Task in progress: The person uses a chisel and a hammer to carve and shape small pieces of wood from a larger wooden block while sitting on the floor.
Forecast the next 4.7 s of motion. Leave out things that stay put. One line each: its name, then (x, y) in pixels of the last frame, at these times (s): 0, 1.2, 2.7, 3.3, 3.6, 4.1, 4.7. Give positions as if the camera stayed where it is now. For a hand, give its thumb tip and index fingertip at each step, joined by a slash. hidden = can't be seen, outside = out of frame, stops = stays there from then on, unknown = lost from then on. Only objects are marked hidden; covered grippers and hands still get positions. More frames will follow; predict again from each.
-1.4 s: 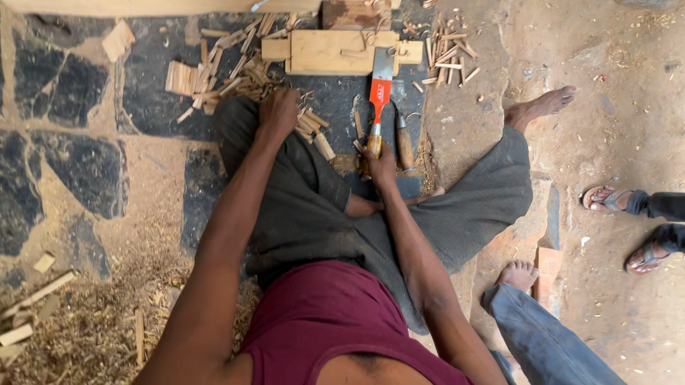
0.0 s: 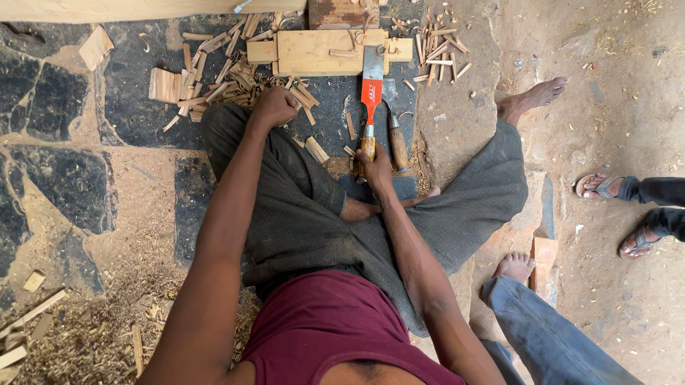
wide orange chisel with wooden handle: (370, 108) (382, 127) (371, 106) (378, 131) (367, 111) (382, 128) (411, 118)
small wooden peg: hidden (349, 57) hidden (352, 76) (354, 77) (355, 78) (369, 71)
left hand: (291, 113)/(291, 111) (350, 70)/(354, 65) (362, 82)/(333, 37) (360, 79)/(331, 36) (343, 84)/(328, 42) (363, 82)/(330, 37) (367, 74)/(364, 58)
right hand: (358, 150)/(364, 144) (369, 168)/(374, 166) (379, 141)/(383, 127) (385, 179)/(395, 161) (375, 155)/(382, 135) (388, 173)/(397, 156) (411, 166)/(424, 150)

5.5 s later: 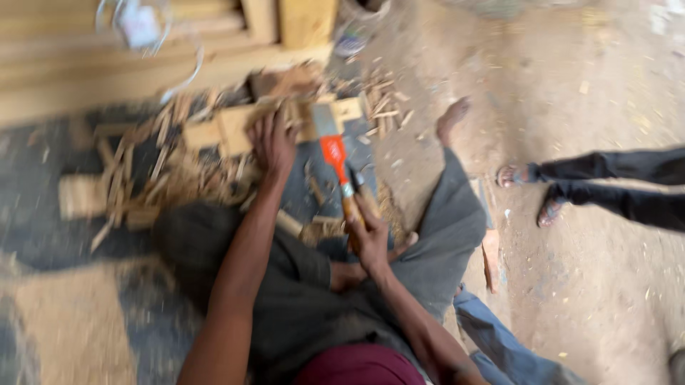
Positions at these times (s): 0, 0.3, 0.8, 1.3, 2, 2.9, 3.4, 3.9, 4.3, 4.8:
wide orange chisel with wooden handle: (339, 168) (323, 164) (315, 158) (327, 177) (329, 178) (348, 165) (327, 179) (322, 163) (319, 158) (360, 155)
left hand: (298, 126)/(282, 104) (297, 128)/(266, 96) (285, 132)/(265, 95) (298, 132)/(264, 99) (297, 129)/(262, 95) (306, 128)/(297, 111) (293, 127)/(271, 97) (288, 126)/(269, 94) (286, 130)/(269, 98) (308, 124)/(299, 105)
right hand: (349, 214)/(356, 193) (338, 211)/(343, 190) (330, 197)/(334, 179) (339, 221)/(345, 200) (344, 215)/(347, 194) (356, 212)/(363, 189) (340, 222)/(344, 200) (340, 209)/(342, 190) (337, 201)/(337, 181) (361, 210)/(370, 184)

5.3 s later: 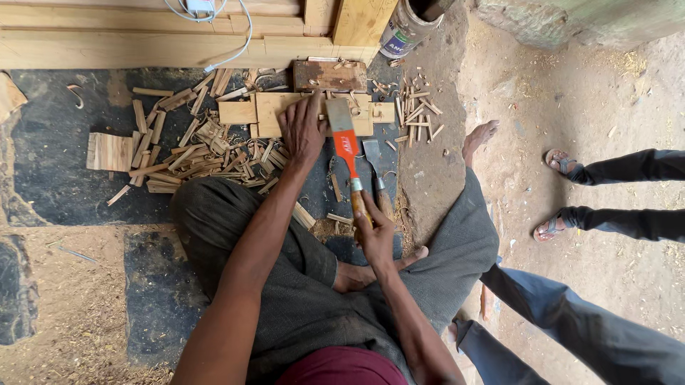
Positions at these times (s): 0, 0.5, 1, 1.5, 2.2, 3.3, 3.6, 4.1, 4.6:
wide orange chisel with wooden handle: (350, 161) (345, 173) (348, 178) (342, 152) (358, 160) (346, 157) (346, 156) (369, 181) (352, 165)
left hand: (326, 122)/(315, 89) (317, 124)/(305, 88) (320, 127)/(301, 88) (317, 119)/(313, 84) (331, 123)/(322, 94) (311, 119)/(306, 83) (314, 119)/(311, 82) (311, 94)/(315, 96) (321, 119)/(317, 110)
right hand: (359, 215)/(366, 195) (352, 220)/(357, 200) (357, 227)/(361, 207) (349, 201)/(357, 181) (361, 213)/(371, 190) (353, 201)/(360, 182) (357, 201)/(359, 180) (370, 222)/(381, 202) (351, 208)/(362, 189)

